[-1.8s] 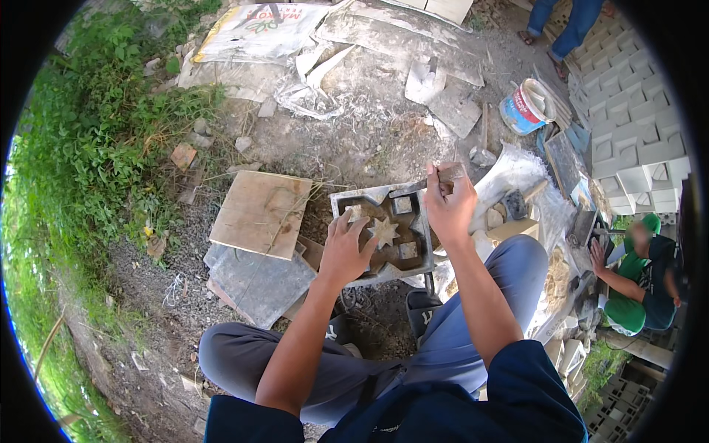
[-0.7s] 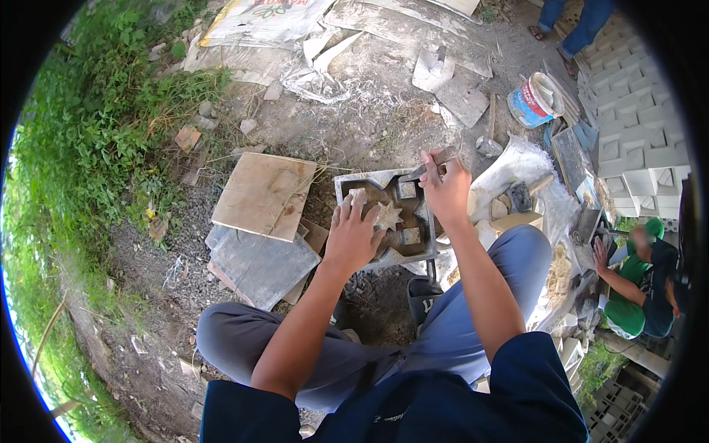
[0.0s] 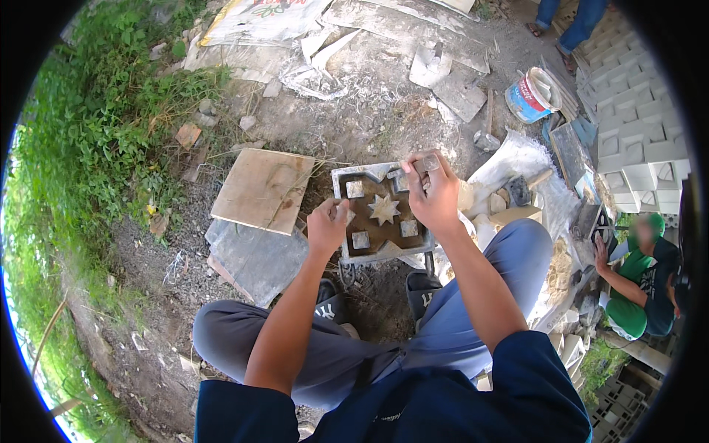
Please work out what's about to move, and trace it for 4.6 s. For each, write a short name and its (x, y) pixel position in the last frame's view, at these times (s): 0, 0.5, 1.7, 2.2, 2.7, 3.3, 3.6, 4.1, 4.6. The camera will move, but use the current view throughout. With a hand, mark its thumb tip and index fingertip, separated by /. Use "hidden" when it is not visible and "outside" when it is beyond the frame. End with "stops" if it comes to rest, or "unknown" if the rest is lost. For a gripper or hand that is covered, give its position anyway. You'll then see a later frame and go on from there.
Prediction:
metal tamping bar: (417, 169) (411, 173) (387, 184) (385, 171) (388, 172) (387, 170) (385, 176) (382, 178) (406, 174)
left hand: (347, 202)/(342, 206) (342, 201)/(345, 208) (338, 196)/(341, 204) (345, 194)/(347, 200) (349, 190)/(352, 193) (343, 191)/(345, 198) (342, 190)/(344, 195) (343, 190)/(345, 194) (345, 187)/(347, 189)
right hand: (407, 163)/(413, 166) (403, 169)/(408, 171) (381, 182)/(385, 174) (381, 177)/(387, 162) (379, 175)/(387, 163) (376, 171)/(384, 159) (379, 181)/(381, 168) (378, 188)/(375, 171) (384, 170)/(392, 165)

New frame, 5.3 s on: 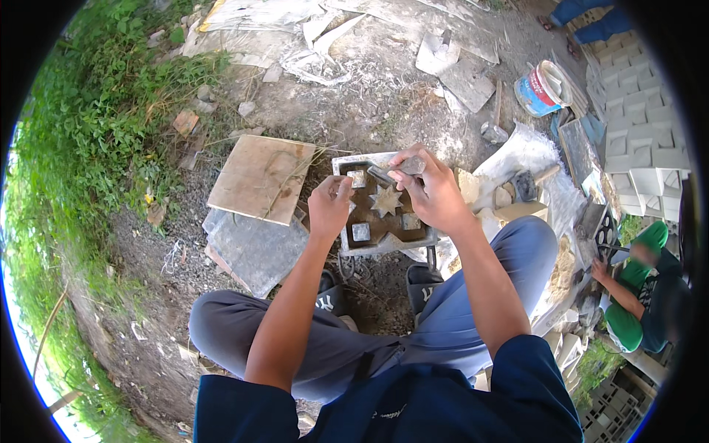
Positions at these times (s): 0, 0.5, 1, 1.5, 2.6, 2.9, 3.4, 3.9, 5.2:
metal tamping bar: (401, 172) (396, 168) (394, 169) (401, 175) (414, 174) (402, 166) (394, 155) (383, 169) (386, 164)
right hand: (396, 173)/(398, 160) (394, 163)/(393, 158) (392, 166)/(389, 160) (393, 174)/(395, 166) (403, 150)/(403, 176) (377, 149)/(385, 174) (383, 129)/(387, 157) (392, 147)/(378, 172) (398, 142)/(387, 168)

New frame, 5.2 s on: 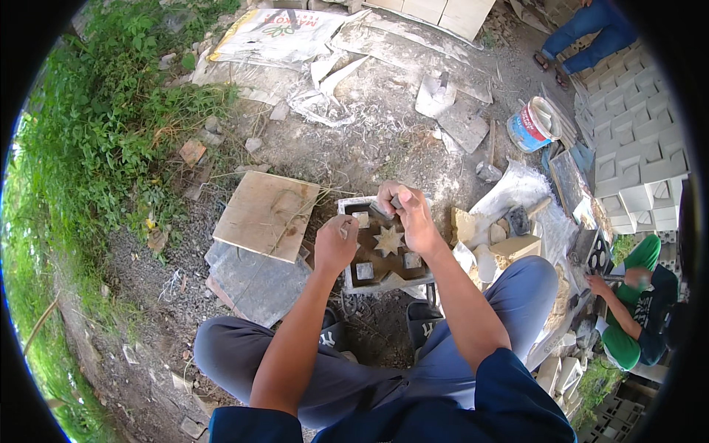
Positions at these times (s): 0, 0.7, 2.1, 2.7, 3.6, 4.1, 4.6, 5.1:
right hand: (406, 186)/(393, 210) (418, 191)/(405, 217) (400, 189)/(380, 207) (381, 183)/(382, 206) (380, 183)/(385, 198) (391, 191)/(397, 211) (384, 178)/(387, 207) (384, 180)/(377, 191)

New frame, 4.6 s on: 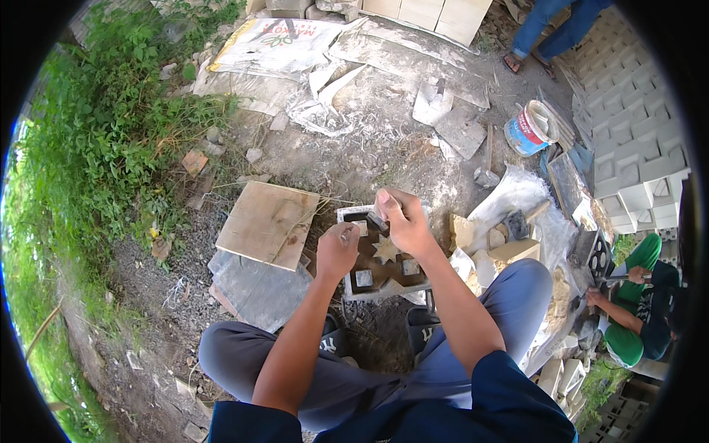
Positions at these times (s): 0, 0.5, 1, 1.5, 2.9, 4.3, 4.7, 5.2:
right hand: (380, 189)/(384, 216) (380, 191)/(374, 200) (382, 198)/(377, 202) (383, 192)/(383, 216) (380, 175)/(381, 205) (372, 178)/(379, 207) (375, 174)/(377, 203) (394, 171)/(402, 205)

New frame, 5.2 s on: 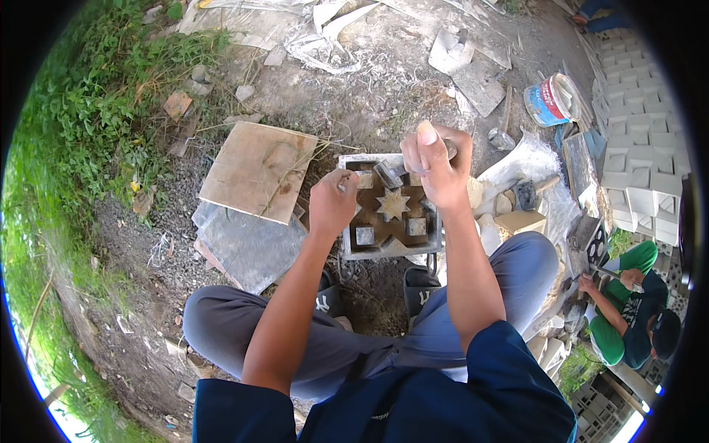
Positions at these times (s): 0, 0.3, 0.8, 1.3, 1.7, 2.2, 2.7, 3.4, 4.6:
metal tamping bar: (417, 164) (406, 166) (409, 167) (414, 169) (414, 170) (410, 169) (407, 173) (404, 175) (459, 183)
left hand: (356, 175)/(351, 174) (357, 176)/(352, 176) (384, 207)/(363, 167) (395, 217)/(369, 169) (396, 218)/(369, 168) (396, 219)/(361, 169) stops
right hand: (422, 122)/(423, 162) (428, 127)/(418, 171) (422, 150)/(425, 186) (429, 162)/(433, 193) (434, 156)/(432, 191) (432, 143)/(424, 184) (393, 164)/(401, 182) (388, 164)/(409, 187) (478, 176)/(473, 189)

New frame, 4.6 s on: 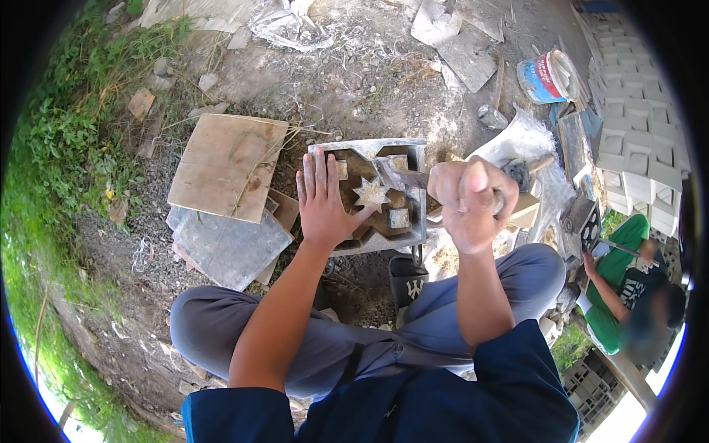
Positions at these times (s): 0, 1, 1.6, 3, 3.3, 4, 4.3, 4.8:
metal tamping bar: (441, 186) (439, 182) (433, 187) (424, 191) (425, 188) (423, 194) (423, 189) (420, 200)
right hand: (465, 180)/(459, 192) (458, 179)/(440, 173) (455, 206)/(431, 189) (420, 187)/(420, 200) (418, 167)/(422, 193) (413, 186)/(423, 208) (419, 177)/(428, 207) (413, 186)/(421, 211)

